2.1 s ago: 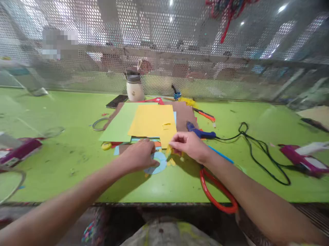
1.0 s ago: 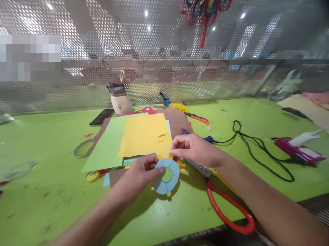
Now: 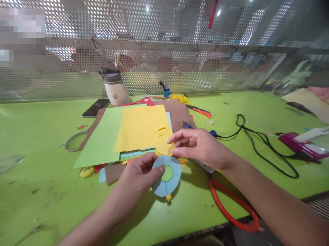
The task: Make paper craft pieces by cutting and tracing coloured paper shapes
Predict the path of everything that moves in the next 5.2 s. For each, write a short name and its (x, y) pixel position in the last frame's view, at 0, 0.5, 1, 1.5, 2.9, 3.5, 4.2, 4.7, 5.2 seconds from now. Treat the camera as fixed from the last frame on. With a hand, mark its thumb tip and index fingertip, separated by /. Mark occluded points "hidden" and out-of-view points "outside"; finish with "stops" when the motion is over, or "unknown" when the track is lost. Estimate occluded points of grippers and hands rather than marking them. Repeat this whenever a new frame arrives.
blue and red paper turtle body: (167, 175) (168, 178) (167, 179) (166, 180) (170, 227) (160, 197) (158, 185) (154, 186) (156, 181)
small yellow paper turtle head: (171, 150) (168, 151) (168, 152) (168, 154) (184, 193) (180, 174) (171, 162) (167, 162) (168, 161)
left hand: (172, 167)/(171, 164) (172, 163)/(167, 161) (171, 163)/(168, 165) (170, 164)/(167, 169) (181, 207)/(179, 200) (162, 172)/(175, 175) (172, 172)/(165, 176) (169, 174)/(160, 176) (170, 169)/(162, 173)
right hand: (172, 154)/(170, 146) (170, 160)/(164, 148) (170, 158)/(166, 148) (170, 161)/(165, 151) (182, 200)/(177, 205) (178, 187)/(178, 188) (168, 171)/(162, 164) (163, 172)/(161, 166) (164, 170)/(166, 168)

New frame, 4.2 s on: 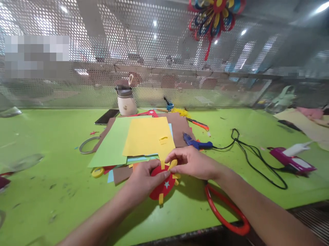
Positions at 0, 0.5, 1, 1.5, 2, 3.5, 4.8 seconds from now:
blue and red paper turtle body: (161, 183) (158, 183) (160, 179) (160, 178) (161, 177) (161, 165) (160, 165)
small yellow paper turtle head: (173, 165) (170, 164) (170, 163) (169, 159) (168, 162) (165, 155) (164, 155)
left hand: (174, 172)/(168, 177) (172, 172)/(163, 177) (172, 169)/(165, 174) (172, 166)/(167, 169) (171, 165)/(168, 168) (164, 159)/(164, 156) (165, 158)/(161, 160)
right hand: (170, 172)/(165, 166) (166, 173)/(164, 168) (167, 171)/(169, 169) (166, 164)/(170, 163) (170, 159)/(173, 163) (169, 154)/(169, 158) (166, 156)/(169, 162)

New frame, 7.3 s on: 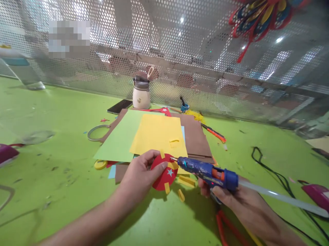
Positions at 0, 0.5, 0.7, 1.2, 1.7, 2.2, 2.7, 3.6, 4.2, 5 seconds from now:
blue hot glue gun: (206, 172) (206, 171) (206, 171) (206, 171) (206, 169) (206, 169) (207, 169) (206, 170) (207, 171) (214, 169)
right hand: (211, 187)/(199, 185) (212, 187)/(202, 192) (211, 186)/(203, 194) (211, 186)/(204, 194) (212, 185)/(205, 194) (212, 184)/(207, 196) (213, 184)/(209, 197) (212, 185)/(205, 194) (213, 185)/(206, 195) (217, 183)/(208, 191)

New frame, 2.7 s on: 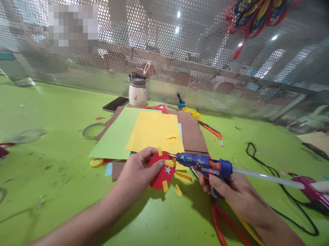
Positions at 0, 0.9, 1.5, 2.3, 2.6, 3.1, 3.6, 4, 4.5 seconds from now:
blue hot glue gun: (203, 165) (202, 166) (203, 166) (210, 164) (214, 161) (206, 165) (201, 167) (202, 165) (203, 165)
right hand: (208, 178)/(205, 191) (207, 179)/(201, 188) (208, 179)/(202, 189) (213, 178)/(204, 186) (217, 173)/(205, 177) (209, 179)/(200, 185) (206, 180)/(199, 188) (207, 180)/(200, 189) (206, 178)/(199, 187)

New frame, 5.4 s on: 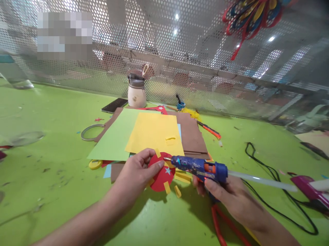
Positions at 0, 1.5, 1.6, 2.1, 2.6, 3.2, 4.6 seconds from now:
blue and red paper turtle body: (162, 172) (159, 168) (158, 168) (152, 162) (161, 172) (161, 170) (165, 184)
small yellow paper turtle head: (170, 164) (167, 160) (166, 159) (160, 153) (170, 164) (169, 162) (178, 171)
blue hot glue gun: (198, 167) (210, 147) (207, 146) stops
left hand: (172, 162)/(164, 161) (168, 158)/(160, 160) (167, 158)/(159, 157) (160, 152)/(153, 150) (170, 163)/(161, 160) (169, 162)/(161, 160) (177, 172)/(171, 174)
right hand: (204, 182)/(196, 188) (206, 156)/(206, 154) (203, 152)/(205, 146) unknown

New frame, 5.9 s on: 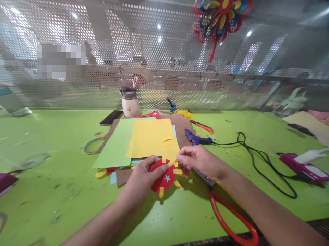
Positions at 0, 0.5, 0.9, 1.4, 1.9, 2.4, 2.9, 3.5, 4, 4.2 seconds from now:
blue and red paper turtle body: (162, 176) (163, 178) (163, 178) (164, 177) (161, 178) (164, 198) (167, 174) (166, 179) (170, 182) (169, 182)
small yellow paper turtle head: (172, 163) (172, 164) (173, 164) (173, 164) (175, 159) (185, 182) (167, 149) (166, 156) (168, 158) (168, 159)
left hand: (172, 164)/(166, 166) (173, 166)/(163, 170) (173, 166)/(162, 169) (172, 165)/(166, 168) (170, 167)/(167, 151) (173, 190)/(174, 151) (151, 150)/(160, 153) (171, 165)/(167, 169) (176, 170)/(168, 172) (175, 169)/(169, 171)
right hand: (175, 159)/(179, 163) (173, 164)/(179, 165) (174, 161)/(179, 165) (175, 161)/(180, 165) (173, 166)/(172, 162) (176, 196)/(167, 178) (172, 167)/(178, 167) (175, 155)/(174, 157) (172, 157)/(174, 162) (171, 157)/(174, 163)

